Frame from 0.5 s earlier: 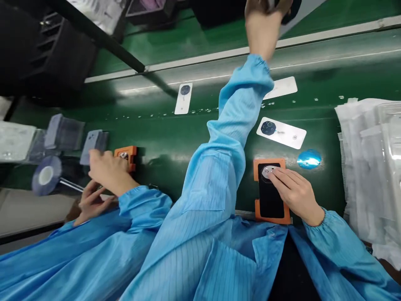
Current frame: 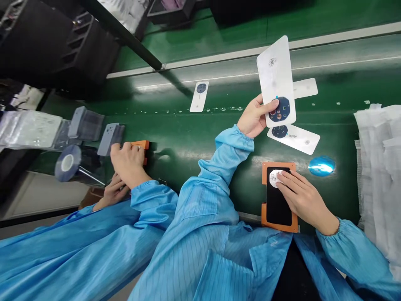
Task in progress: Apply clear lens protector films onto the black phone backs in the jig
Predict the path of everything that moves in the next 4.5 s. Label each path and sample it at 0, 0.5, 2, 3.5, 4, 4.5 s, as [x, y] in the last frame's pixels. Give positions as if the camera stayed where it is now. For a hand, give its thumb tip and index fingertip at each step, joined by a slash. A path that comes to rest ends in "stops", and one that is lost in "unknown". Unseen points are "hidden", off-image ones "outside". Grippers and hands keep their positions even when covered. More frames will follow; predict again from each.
white phone back panel: [276, 81] [288, 115] [315, 155] [280, 200] stops
left hand: [280, 103]/[279, 96] [304, 128]/[296, 125] [313, 165]/[328, 143] [271, 203]/[280, 191] [268, 201]/[277, 188] [268, 177]/[274, 162]
right hand: [285, 189]/[276, 186] [306, 165]/[301, 161] [324, 147]/[319, 149] [298, 204]/[286, 195] [289, 201]/[280, 183] [293, 208]/[281, 188]

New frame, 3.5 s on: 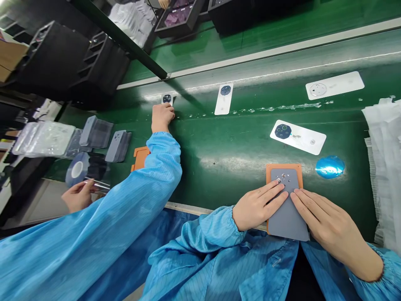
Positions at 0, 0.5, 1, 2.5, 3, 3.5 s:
white phone back panel: [287, 203] [286, 204] [285, 202] [328, 140] [321, 137] [320, 134]
left hand: [277, 207]/[286, 194] [274, 204]/[283, 190] [273, 179]/[279, 163] unknown
right hand: [306, 208]/[292, 198] [297, 204]/[285, 185] [301, 212]/[287, 190] [322, 157]/[316, 151] [319, 157]/[311, 150] [314, 149]/[313, 144]

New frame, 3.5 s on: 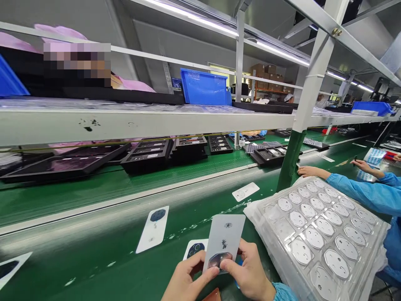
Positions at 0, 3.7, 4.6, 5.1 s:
white phone back panel: [224, 242] [222, 198] stops
white phone back panel: [153, 228] hidden [179, 245] [184, 253]
round camera lens cover: hidden [303, 236] outside outside
right hand: [219, 261]/[220, 256] [305, 251]/[301, 244] outside [220, 274]/[219, 269]

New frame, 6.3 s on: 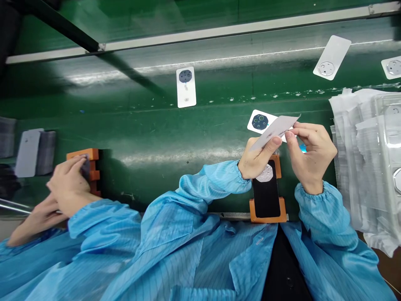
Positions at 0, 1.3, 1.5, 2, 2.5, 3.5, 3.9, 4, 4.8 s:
white phone back panel: [274, 134] [280, 135] [266, 121] [262, 148] [271, 155] [268, 194] [267, 191] stops
left hand: [279, 138]/[287, 136] [284, 141]/[289, 131] [262, 127]/[266, 117] [263, 158]/[267, 150] [274, 164]/[275, 153] [263, 203]/[271, 186] [255, 189]/[266, 178] [254, 188]/[265, 177] [254, 179]/[258, 162]
right hand: [288, 133]/[288, 133] [297, 134]/[294, 137] [312, 145]/[311, 146] [284, 160]/[287, 162] [291, 157]/[285, 160] [282, 192]/[269, 185] [280, 188]/[269, 181] [279, 187]/[268, 177] [280, 200]/[268, 183]

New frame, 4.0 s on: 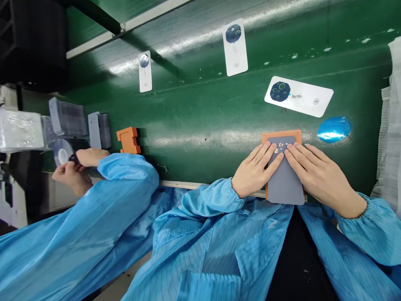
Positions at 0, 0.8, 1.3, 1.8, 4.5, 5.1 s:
white phone back panel: [284, 171] [283, 169] [283, 168] [361, 142] outside outside
round camera lens cover: hidden hidden hidden [312, 138] outside outside
left hand: [270, 167]/[282, 155] [270, 156]/[275, 139] [284, 141]/[275, 139] [302, 152]/[302, 136] unknown
right hand: [298, 167]/[286, 155] [298, 181]/[285, 162] [296, 181]/[284, 161] [337, 148]/[340, 142] [285, 148]/[292, 161] [281, 159]/[280, 144]

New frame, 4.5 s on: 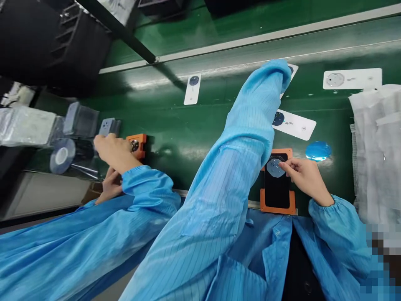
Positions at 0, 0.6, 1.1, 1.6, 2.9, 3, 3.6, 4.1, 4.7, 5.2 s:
white phone back panel: hidden hidden [282, 26] [317, 126] [291, 128] [292, 129] [305, 138] [309, 141] [297, 131] [270, 180]
right hand: [280, 162]/[286, 175] [276, 173]/[276, 159] [282, 167]/[278, 156] [306, 146]/[301, 144] [310, 135]/[305, 136] [311, 134]/[305, 136] [312, 135]/[308, 133] [314, 133]/[306, 131] [316, 137]/[315, 139] [315, 166]/[317, 165]

